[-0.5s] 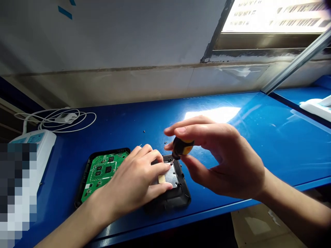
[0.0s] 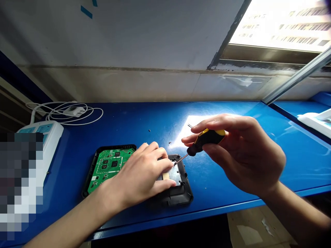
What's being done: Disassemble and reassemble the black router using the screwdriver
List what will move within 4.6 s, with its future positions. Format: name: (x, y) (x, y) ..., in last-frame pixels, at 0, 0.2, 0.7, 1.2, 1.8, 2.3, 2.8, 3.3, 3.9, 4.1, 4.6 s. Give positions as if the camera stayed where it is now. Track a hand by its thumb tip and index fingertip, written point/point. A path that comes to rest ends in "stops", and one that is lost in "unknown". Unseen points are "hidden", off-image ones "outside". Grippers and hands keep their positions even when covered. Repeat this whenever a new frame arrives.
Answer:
black and yellow screwdriver: (198, 145) (195, 144) (194, 142) (189, 148) (188, 143) (189, 146) (190, 143) (189, 150) (190, 144) (188, 152) (189, 149)
left hand: (174, 183)/(169, 174) (174, 183)/(168, 174) (173, 188)/(167, 172) (168, 221)/(167, 154) (163, 218)/(166, 155) (163, 217)/(165, 159) (164, 217)/(165, 155) (163, 216)/(165, 156) (162, 217)/(164, 160) (162, 218)/(164, 160) (162, 217)/(165, 156)
right hand: (201, 150)/(210, 126) (200, 149)/(206, 124) (204, 138)/(200, 115) (192, 146)/(189, 123) (202, 138)/(191, 115) (200, 141)/(194, 115) (191, 144)/(191, 115) (189, 152)/(187, 125) (200, 142)/(192, 117) (189, 151)/(190, 129) (195, 147)/(189, 128)

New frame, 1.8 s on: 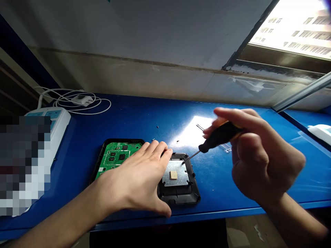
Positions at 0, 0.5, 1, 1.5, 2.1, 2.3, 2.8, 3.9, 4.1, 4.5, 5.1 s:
black and yellow screwdriver: (210, 143) (209, 146) (208, 143) (210, 151) (210, 143) (208, 152) (209, 149) (210, 150) (206, 152) (210, 154) (212, 148)
left hand: (167, 216)/(172, 153) (166, 215)/(171, 157) (168, 215)/(171, 153) (167, 214)/(171, 154) (166, 215)/(170, 158) (166, 216)/(170, 158) (166, 215)/(171, 154) (166, 212)/(170, 154) (166, 210)/(171, 155) (167, 210)/(170, 161) (165, 210)/(170, 157)
right hand: (225, 138)/(218, 113) (221, 142)/(222, 113) (208, 145)/(214, 113) (206, 152)/(215, 123) (220, 143)/(218, 115) (205, 151)/(216, 128) (213, 148)/(215, 127) (218, 147)/(213, 135) (214, 150)/(205, 137) (218, 150)/(210, 141) (212, 142)/(207, 129)

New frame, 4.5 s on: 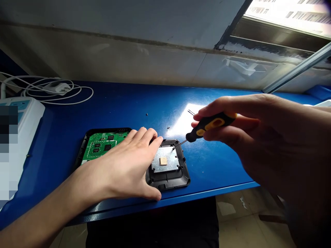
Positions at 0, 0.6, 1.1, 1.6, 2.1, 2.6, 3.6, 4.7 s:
black and yellow screwdriver: (198, 132) (200, 127) (196, 116) (208, 112) (208, 113) (198, 119) (194, 122) (196, 122)
small black screw: hidden hidden hidden (177, 144) (178, 144) (171, 158) stops
left hand: (160, 195)/(162, 148) (157, 195)/(162, 144) (152, 187)/(164, 140) (138, 181)/(159, 139) (139, 183)/(160, 137) (158, 179)/(169, 142) (167, 173)/(174, 160) (173, 172)/(177, 162)
right hand: (207, 128)/(198, 117) (201, 120)/(195, 106) (194, 114)/(187, 80) (213, 103)/(213, 86) (212, 102)/(215, 87) (203, 108)/(203, 95) (197, 111)/(198, 98) (198, 112)/(199, 98)

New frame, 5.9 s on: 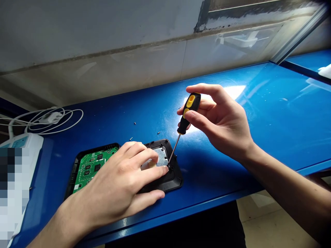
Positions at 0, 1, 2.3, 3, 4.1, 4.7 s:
black and yellow screwdriver: (184, 124) (164, 146) (155, 163) (165, 155) (169, 155) (176, 164)
small black screw: (169, 165) (154, 180) (136, 206) (145, 199) (157, 175) (152, 182)
left hand: (163, 185)/(169, 172) (158, 176)/(159, 160) (150, 198)/(156, 150) (151, 201)/(154, 159) (151, 197)/(156, 157) (151, 200)/(155, 157)
right hand: (183, 114)/(187, 92) (165, 157)/(137, 134) unknown

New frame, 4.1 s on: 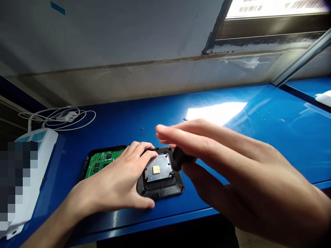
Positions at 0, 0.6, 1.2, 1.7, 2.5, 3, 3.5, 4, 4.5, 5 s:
black and yellow screwdriver: (180, 159) (186, 167) (185, 169) (185, 170) (180, 162) (181, 158) (173, 171) (176, 165) (174, 162) (193, 128)
left hand: (153, 199)/(160, 162) (153, 203)/(159, 162) (152, 201)/(159, 162) (153, 202)/(159, 162) (153, 202)/(159, 161) (152, 201)/(159, 161) (153, 201)/(159, 163) (153, 202)/(159, 162) (153, 200)/(160, 162) (150, 203)/(152, 150)
right hand: (181, 171)/(156, 134) (185, 179)/(166, 149) (183, 179)/(170, 158) (181, 175)/(172, 156) (188, 168)/(165, 145) (189, 174)/(170, 152) (189, 186)/(157, 164) (188, 176)/(161, 164) (176, 180)/(159, 163) (192, 126)/(190, 95)

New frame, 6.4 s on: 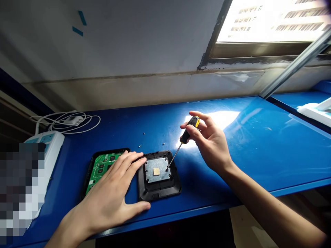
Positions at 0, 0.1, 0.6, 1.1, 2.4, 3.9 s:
black and yellow screwdriver: (186, 136) (178, 136) (162, 138) (162, 137) (164, 139) (133, 151)
small black screw: (167, 169) (159, 172) (146, 171) (145, 171) (144, 172) (123, 179)
left hand: (146, 199)/(147, 161) (146, 200)/(147, 163) (148, 195)/(145, 173) (148, 195)/(147, 174) (146, 191)/(148, 176) (147, 197)/(146, 177)
right hand: (186, 125)/(189, 114) (177, 125)/(181, 114) (159, 127)/(165, 116) (160, 127)/(166, 117) (163, 129)/(170, 116) (135, 152)/(124, 134)

